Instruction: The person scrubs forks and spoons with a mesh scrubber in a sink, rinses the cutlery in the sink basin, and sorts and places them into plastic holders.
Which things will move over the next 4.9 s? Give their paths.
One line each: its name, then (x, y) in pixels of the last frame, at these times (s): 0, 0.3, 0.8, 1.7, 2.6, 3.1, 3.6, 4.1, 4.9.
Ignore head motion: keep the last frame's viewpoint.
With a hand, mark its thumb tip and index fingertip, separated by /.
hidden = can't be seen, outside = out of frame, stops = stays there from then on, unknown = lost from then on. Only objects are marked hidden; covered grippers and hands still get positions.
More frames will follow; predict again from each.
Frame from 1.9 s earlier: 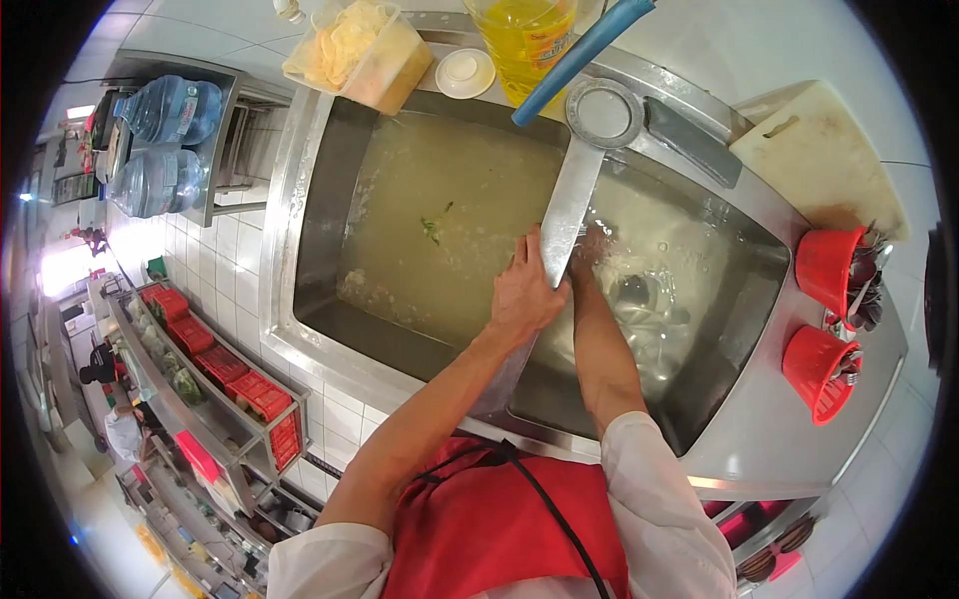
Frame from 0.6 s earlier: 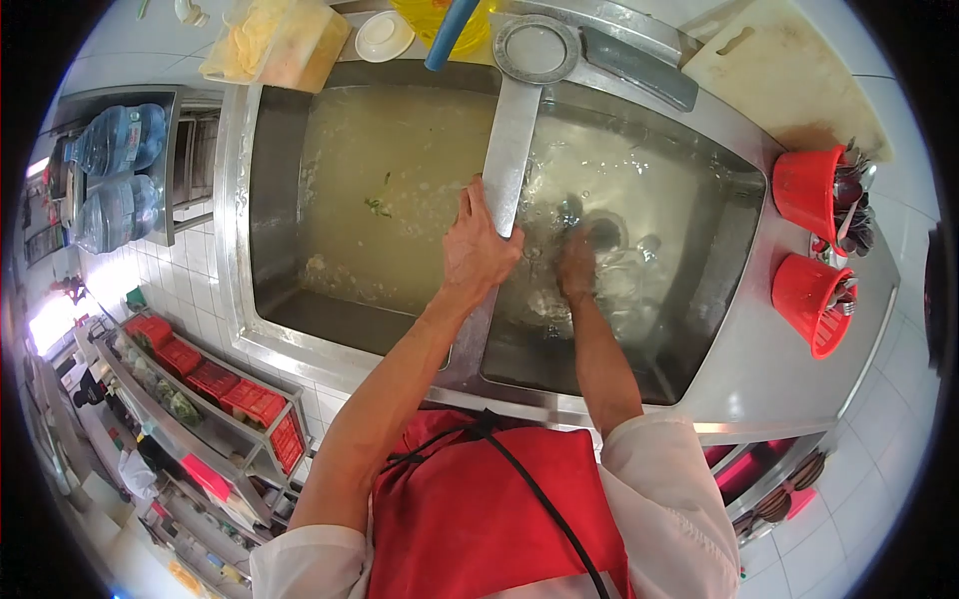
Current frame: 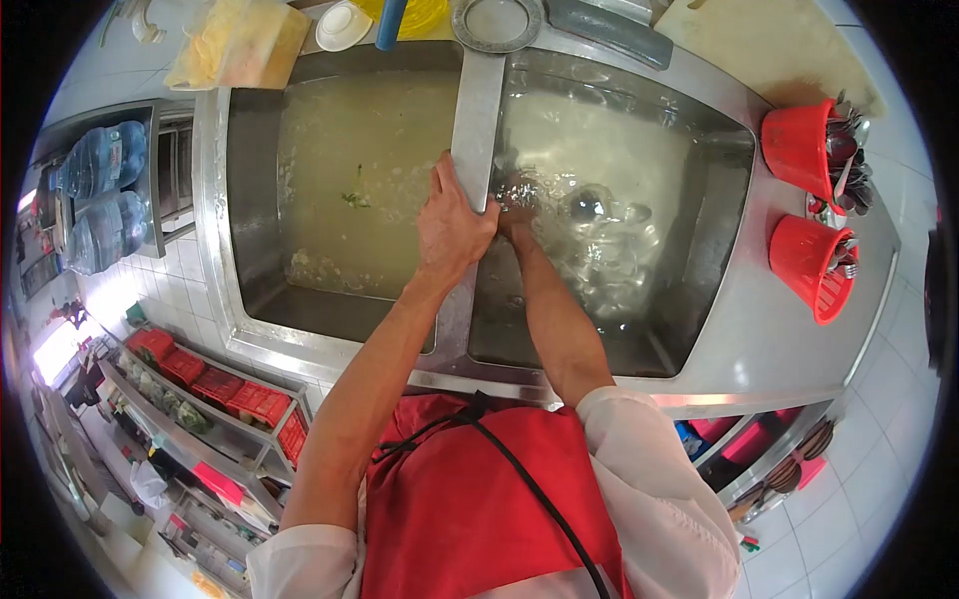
large bunch of forks and spoons: (518, 195) (557, 196) (612, 273) (571, 311) (569, 302) (569, 305) (755, 325) hidden (866, 349)
left hand: (492, 195)/(447, 152) (486, 196)/(446, 152) (484, 198)/(447, 153) (484, 198)/(445, 154) (491, 198)/(446, 152) (486, 196)/(445, 152) (489, 197)/(444, 156) (479, 258)/(425, 211) (484, 252)/(437, 210)
right hand: (489, 196)/(507, 182) (551, 212)/(550, 200) (604, 266)/(605, 245) (537, 315)/(560, 299) (564, 301)/(569, 291) (572, 314)/(578, 308) (717, 380)/(731, 336) unknown

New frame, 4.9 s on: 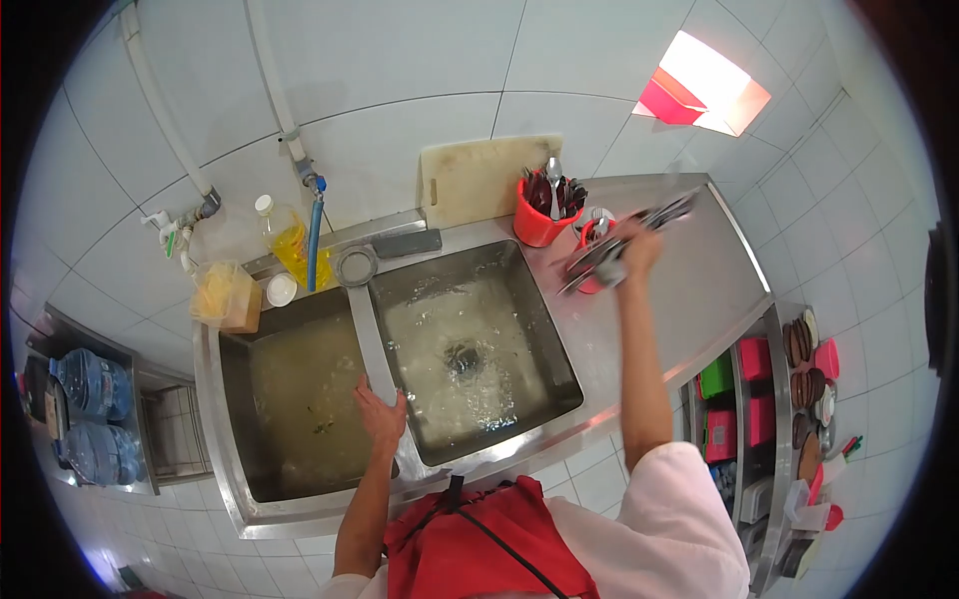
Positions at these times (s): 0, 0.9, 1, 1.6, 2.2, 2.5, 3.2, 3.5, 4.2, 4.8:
single metal spoon: hidden hidden (624, 291) (635, 304) (680, 273) hidden hidden hidden hidden hidden
right hand: (628, 222)/(620, 230) (636, 225)/(643, 219) (642, 222)/(651, 215) (631, 311)/(641, 304) (721, 228)/(720, 228) (667, 193)/(677, 190) (513, 379)/(511, 373) (472, 398)/(458, 392) (442, 384)/(444, 382) (436, 394)/(432, 393)

